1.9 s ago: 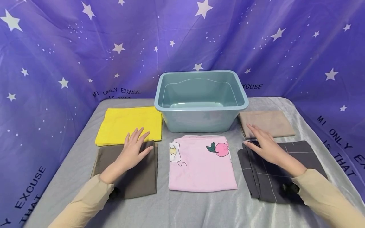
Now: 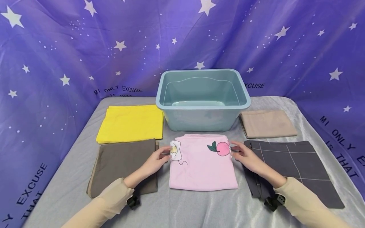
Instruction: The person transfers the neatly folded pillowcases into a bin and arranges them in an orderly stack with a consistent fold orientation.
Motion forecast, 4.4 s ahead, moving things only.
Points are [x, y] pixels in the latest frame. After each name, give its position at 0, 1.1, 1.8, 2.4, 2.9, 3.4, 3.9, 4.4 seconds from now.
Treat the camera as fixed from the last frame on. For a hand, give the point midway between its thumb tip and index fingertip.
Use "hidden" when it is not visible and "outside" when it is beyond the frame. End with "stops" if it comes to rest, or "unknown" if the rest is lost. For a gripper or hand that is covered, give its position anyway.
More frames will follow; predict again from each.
pink pillowcase with peach print: [202, 161] [203, 161] [203, 161] [203, 161] [203, 161] [203, 159] [204, 157] [204, 153]
left hand: [173, 153] [178, 153] [179, 154] [179, 153] [178, 152] [176, 151] [175, 148] [173, 145]
right hand: [235, 148] [232, 150] [228, 152] [229, 152] [230, 150] [231, 149] [231, 146] [233, 142]

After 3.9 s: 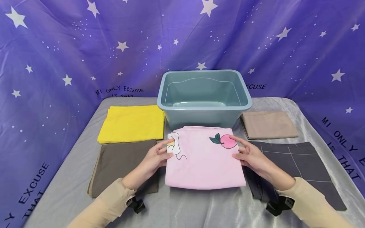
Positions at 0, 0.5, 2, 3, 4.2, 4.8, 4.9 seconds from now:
pink pillowcase with peach print: [205, 157] [205, 154] [208, 140] [207, 122] [207, 105] [208, 98] [208, 97]
left hand: [176, 148] [174, 145] [171, 129] [172, 110] [178, 93] [180, 86] [180, 85]
right hand: [232, 146] [234, 142] [243, 126] [241, 107] [238, 92] [238, 86] [237, 85]

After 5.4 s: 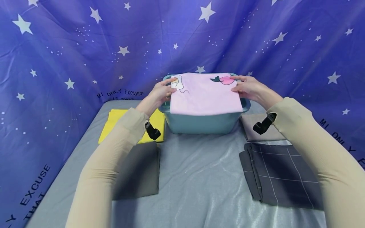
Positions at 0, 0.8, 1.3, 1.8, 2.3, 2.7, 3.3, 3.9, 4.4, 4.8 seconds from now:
pink pillowcase with peach print: [205, 94] [205, 89] [204, 89] [203, 90] [204, 92] [203, 94] [200, 105] stops
left hand: [179, 84] [179, 79] [179, 79] [179, 81] [179, 84] [179, 86] [186, 84] [194, 89] [200, 100] [205, 110]
right hand: [233, 82] [232, 78] [231, 79] [230, 81] [230, 84] [230, 85] [232, 82] [240, 88] [246, 96] [256, 105]

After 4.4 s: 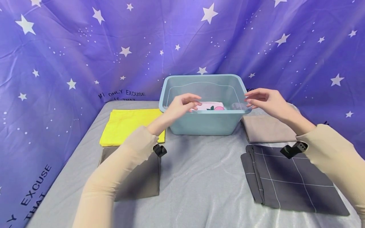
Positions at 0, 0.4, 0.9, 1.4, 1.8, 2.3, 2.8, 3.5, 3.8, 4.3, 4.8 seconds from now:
left hand: [202, 101] [207, 111] [214, 120] [221, 128] [229, 136] [238, 147] [245, 155] [249, 162] [250, 164] [251, 164] [254, 165]
right hand: [249, 98] [259, 106] [269, 116] [281, 126] [293, 134] [309, 143] [321, 150] [326, 157] [327, 161] [326, 165] unknown

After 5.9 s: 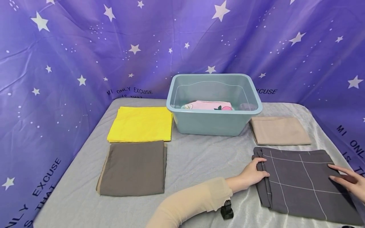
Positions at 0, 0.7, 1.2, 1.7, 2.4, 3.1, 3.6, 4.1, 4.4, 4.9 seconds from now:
dark gray grid-patterned pillowcase: [300, 182] [300, 182] [300, 181] [297, 178] [288, 174] [278, 171] [266, 168] [256, 165] [250, 163] [241, 161]
left hand: [273, 168] [272, 170] [272, 170] [268, 167] [260, 163] [249, 160] [237, 158] [226, 155] [219, 154] [210, 152]
right hand: [334, 172] [332, 172] [335, 171] [331, 167] [326, 160] [315, 157] [304, 155] [293, 153] [287, 152] [279, 151]

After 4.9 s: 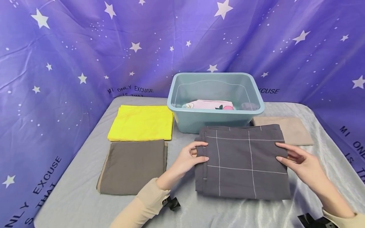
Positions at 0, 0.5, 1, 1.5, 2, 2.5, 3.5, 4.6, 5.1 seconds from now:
dark gray grid-patterned pillowcase: [242, 161] [235, 159] [231, 157] [228, 154] [227, 148] [225, 137] [223, 116] [221, 103] [220, 98]
left hand: [211, 152] [203, 151] [197, 149] [194, 145] [191, 138] [190, 127] [190, 108] [192, 94] [191, 89]
right hand: [281, 151] [276, 148] [272, 146] [272, 142] [272, 134] [271, 122] [263, 102] [256, 89] [253, 83]

